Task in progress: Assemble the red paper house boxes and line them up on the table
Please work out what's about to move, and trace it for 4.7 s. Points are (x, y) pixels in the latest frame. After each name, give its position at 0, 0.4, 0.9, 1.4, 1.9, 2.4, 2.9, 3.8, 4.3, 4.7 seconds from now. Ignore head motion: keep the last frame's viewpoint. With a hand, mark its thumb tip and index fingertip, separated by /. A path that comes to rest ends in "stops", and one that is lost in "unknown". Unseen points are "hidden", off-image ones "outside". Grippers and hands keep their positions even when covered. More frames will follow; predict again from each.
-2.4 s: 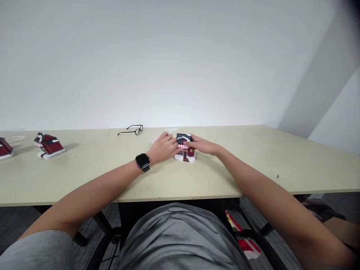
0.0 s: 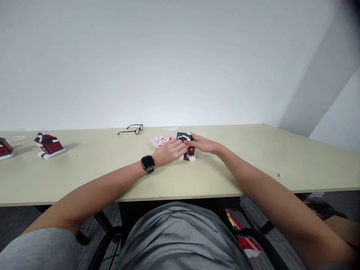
left hand: (182, 149)/(182, 151) (182, 149)/(183, 151) (180, 149)/(181, 150) (180, 148)/(182, 148) (180, 150)/(182, 152) (179, 150)/(181, 151) (182, 149)/(184, 150) (182, 149)/(185, 150) (184, 150)/(187, 134) (185, 150)/(188, 136)
right hand: (183, 142)/(184, 140) (183, 141)/(184, 141) (183, 141)/(184, 140) (184, 140)/(183, 140) (184, 140)/(184, 140) (184, 140)/(184, 140) (184, 140)/(185, 141) (185, 152)/(184, 140) stops

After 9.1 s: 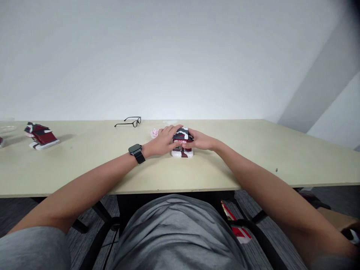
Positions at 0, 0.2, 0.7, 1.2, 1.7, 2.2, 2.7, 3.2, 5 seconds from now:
red paper house with dark snowy roof: (183, 143) (183, 143) (174, 150) (87, 145) (53, 136) (41, 134) stops
clear plastic bowl of red-and-white striped pieces: (155, 133) (155, 133) (155, 133) (155, 133) (155, 133) (155, 133) (155, 133) (158, 140) (184, 130)
left hand: (184, 142)/(185, 128) (184, 141)/(185, 130) (172, 151)/(177, 139) (78, 134)/(88, 126) (59, 141)/(61, 129) (110, 100)/(114, 109) (148, 131)/(150, 125) (154, 140)/(158, 140) (154, 134)/(157, 130)
right hand: (182, 146)/(179, 134) (182, 145)/(179, 135) (181, 132)/(176, 139) (179, 137)/(176, 143) (178, 140)/(176, 146) (186, 130)/(189, 139) (187, 129)/(191, 140) (187, 131)/(191, 140) (193, 132)/(191, 130)

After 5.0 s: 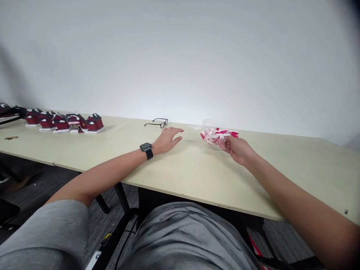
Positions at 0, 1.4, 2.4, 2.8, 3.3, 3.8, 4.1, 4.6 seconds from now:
clear plastic bowl of red-and-white striped pieces: (217, 137) (216, 128) (216, 133) (213, 142) (198, 144) (191, 138) (192, 141) (194, 144)
left hand: (182, 136)/(184, 132) (182, 140)/(185, 136) (181, 142)/(184, 139) (183, 143)/(186, 137) (182, 139)/(187, 142) (178, 133)/(181, 136) (180, 134)/(182, 138) (181, 137)/(185, 140)
right hand: (223, 140)/(221, 137) (228, 135)/(227, 135) (230, 132)/(229, 132) (224, 137)/(222, 138) (217, 137)/(212, 135) (237, 144)/(237, 135) (242, 156)/(234, 142) (243, 156)/(235, 145)

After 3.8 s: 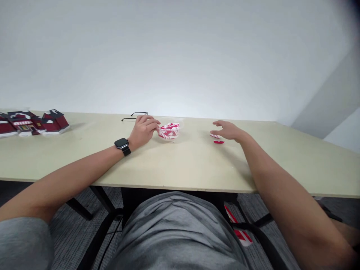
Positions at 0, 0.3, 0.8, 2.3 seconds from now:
clear plastic bowl of red-and-white striped pieces: (169, 130) (170, 134) (172, 136) (180, 141)
left hand: (156, 127)/(160, 130) (158, 128)/(161, 132) (159, 130)/(164, 133) (167, 137)/(169, 139)
right hand: (212, 132)/(213, 124) (217, 143)/(210, 131) (218, 143)/(211, 134) (192, 126)/(191, 123)

